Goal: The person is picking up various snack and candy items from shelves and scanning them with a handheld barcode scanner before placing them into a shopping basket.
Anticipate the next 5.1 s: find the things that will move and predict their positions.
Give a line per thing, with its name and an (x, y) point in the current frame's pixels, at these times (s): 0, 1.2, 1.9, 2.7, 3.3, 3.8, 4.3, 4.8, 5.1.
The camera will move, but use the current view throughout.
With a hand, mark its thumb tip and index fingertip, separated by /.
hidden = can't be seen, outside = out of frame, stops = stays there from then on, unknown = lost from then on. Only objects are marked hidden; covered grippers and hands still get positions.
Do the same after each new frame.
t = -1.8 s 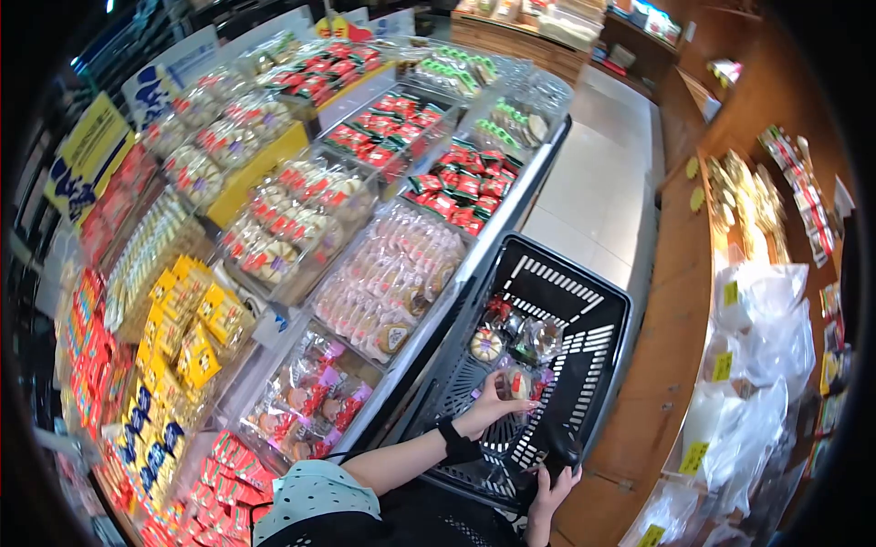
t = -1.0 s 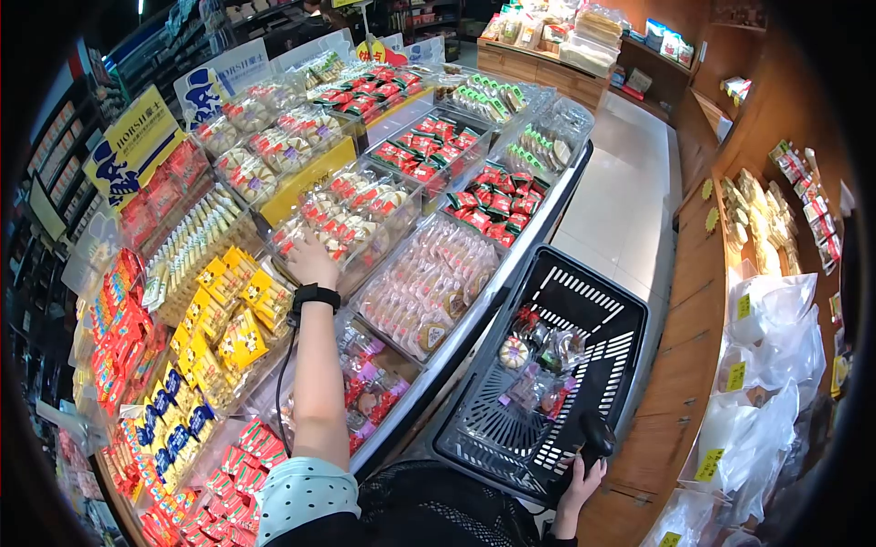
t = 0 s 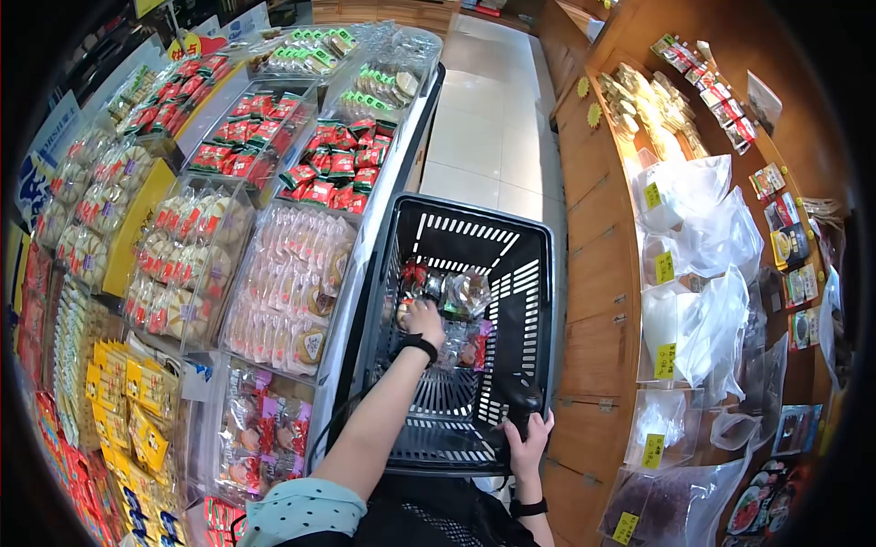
black handheld barcode scanner: (519, 394) (514, 391) (510, 399) (520, 415) (520, 411) (530, 389) (539, 381) (531, 382) (527, 388)
black plastic shopping basket: (463, 332) (459, 328) (451, 339) (437, 359) (446, 354) (470, 340) (489, 328) (477, 325) (467, 337)
wrapped round white flower pastry: (409, 313) (448, 288) (468, 347) (148, 289) (167, 302) hidden hidden hidden hidden
clear snack packet with purple and red ends: (449, 347) (449, 347) (449, 347) (449, 347) (449, 347) (449, 347) (447, 333) (420, 344) (417, 344)
left hand: (433, 320)/(426, 305) (454, 314)/(437, 277) (444, 360)/(475, 332) (166, 299)/(119, 288) (176, 307)/(145, 305) (282, 303)/(244, 270) (470, 371)/(446, 333) (435, 364)/(440, 335) (427, 371)/(438, 341)
right hand: (505, 423)/(508, 424) (500, 422)/(508, 420) (496, 433)/(503, 430) (508, 445)/(508, 442) (508, 441)/(511, 441) (518, 424)/(524, 422) (526, 414)/(533, 412) (518, 413)/(525, 408) (513, 419)/(520, 417)

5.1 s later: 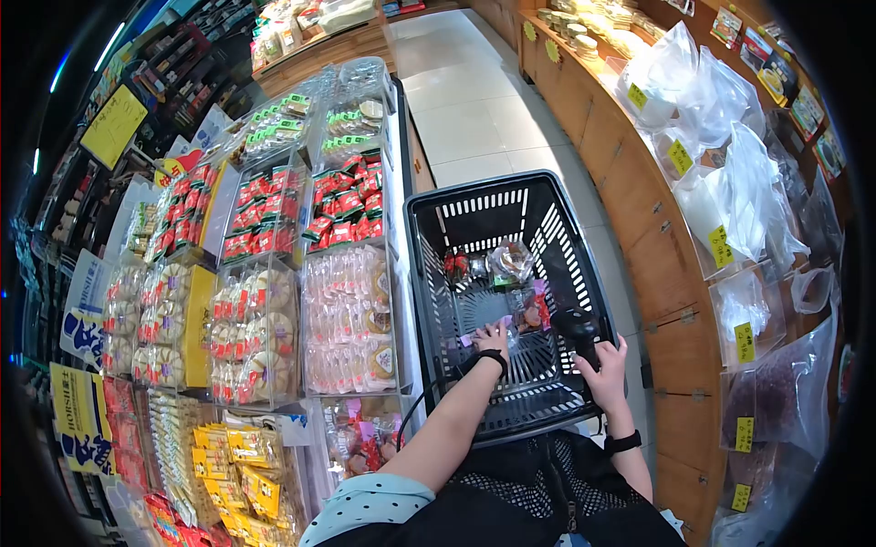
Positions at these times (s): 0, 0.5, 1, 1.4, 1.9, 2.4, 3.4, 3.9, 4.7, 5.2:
black handheld barcode scanner: (578, 327) (572, 333) (559, 335) (558, 338) (560, 337) (565, 343) (567, 342) (575, 334) (585, 319) (581, 314)
black plastic shopping basket: (506, 304) (507, 308) (494, 305) (493, 310) (497, 308) (505, 308) (511, 310) (510, 313) (528, 281) (524, 276)
clear snack packet with purple and red ends: (486, 331) (485, 336) (483, 336) (488, 350) (501, 332) (481, 333) (460, 364) (363, 446) hidden hidden
left hand: (500, 351)/(500, 320) (509, 374)/(509, 348) (499, 357)/(501, 333) (500, 365)/(502, 341) (489, 323)/(490, 319) (490, 297)/(531, 305) (431, 329)/(465, 341) (341, 436)/(344, 452) (537, 297)/(512, 299) (528, 290)/(531, 302)
right hand: (575, 360)/(583, 357) (569, 364)/(579, 359) (559, 366)/(570, 360) (556, 368)/(567, 361) (558, 369)/(573, 357) (566, 374)/(579, 362) (573, 377)/(579, 376) (582, 371)/(590, 360) (591, 352)/(599, 342) (588, 348)/(596, 338)

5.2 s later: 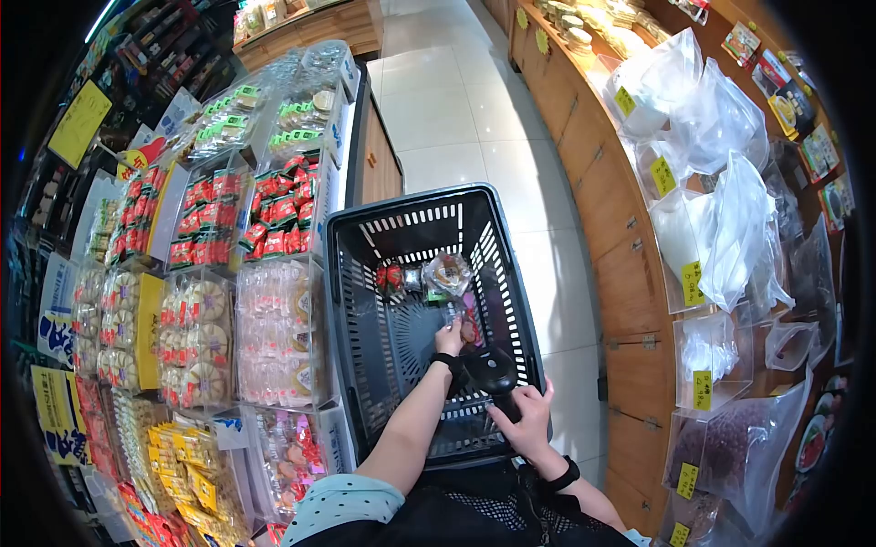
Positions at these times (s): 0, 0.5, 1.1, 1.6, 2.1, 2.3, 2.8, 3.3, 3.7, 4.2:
black handheld barcode scanner: (491, 371) (485, 387) (476, 395) (484, 402) (483, 401) (485, 393) (466, 397) (463, 394) (478, 393) (482, 375)
black plastic shopping basket: (431, 321) (421, 349) (419, 354) (407, 377) (410, 378) (411, 368) (386, 362) (374, 368) (368, 376) (394, 346)
clear snack packet with purple and red ends: (463, 323) (366, 369) (443, 375) (350, 442) (298, 460) (295, 460) (284, 453) (284, 453) (284, 453) hidden
left hand: (460, 315)/(463, 327) (359, 356)/(389, 368) (428, 353)/(455, 385) (316, 440)/(301, 430) (280, 458)/(281, 470) (275, 460)/(265, 466) (363, 444)/(350, 433) (368, 446)/(355, 429) (359, 469)/(344, 440) (427, 339)/(419, 316)
right hand: (491, 411)/(505, 399) (483, 425)/(494, 412) (480, 433)/(492, 424) (487, 436)/(494, 434) (486, 436)/(496, 432) (487, 429)/(499, 426) (466, 432)/(473, 434) (466, 426)/(465, 424) (476, 417)/(470, 412) (477, 401)/(472, 400)

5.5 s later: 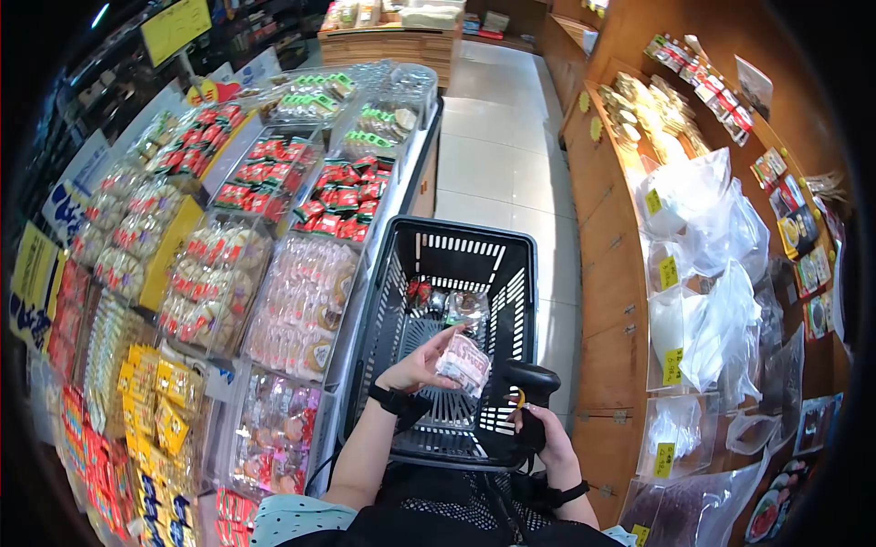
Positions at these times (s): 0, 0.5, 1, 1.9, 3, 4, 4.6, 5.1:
black handheld barcode scanner: (528, 380) (519, 399) (529, 400) (536, 383) (514, 382) (522, 406) (522, 402) (519, 399)
black plastic shopping basket: (445, 339) (448, 357) (448, 367) (459, 340) (457, 324) (460, 369) (449, 364) (444, 356)
round brown cake in clear pinkish wrapper: (464, 364) (441, 354) (300, 331) (328, 297) hidden hidden hidden hidden
round brown cake in clear pinkish wrapper: (468, 308) (468, 308) (468, 308) (468, 308) (473, 308) (366, 364) (314, 329) (316, 318)
left hand: (453, 388)/(464, 325) (455, 399)/(430, 335) (319, 353)/(267, 328) (362, 308)/(355, 290) (479, 327)/(468, 307) (390, 383)/(343, 353) (333, 339)/(301, 313) (322, 327)/(308, 311)
right hand: (531, 405)/(511, 407) (524, 422)/(509, 428) (537, 419)/(520, 428) (538, 409)/(523, 412) (511, 407)/(507, 405) (520, 435)/(516, 436) (518, 430)/(518, 421) (512, 425)/(514, 414)

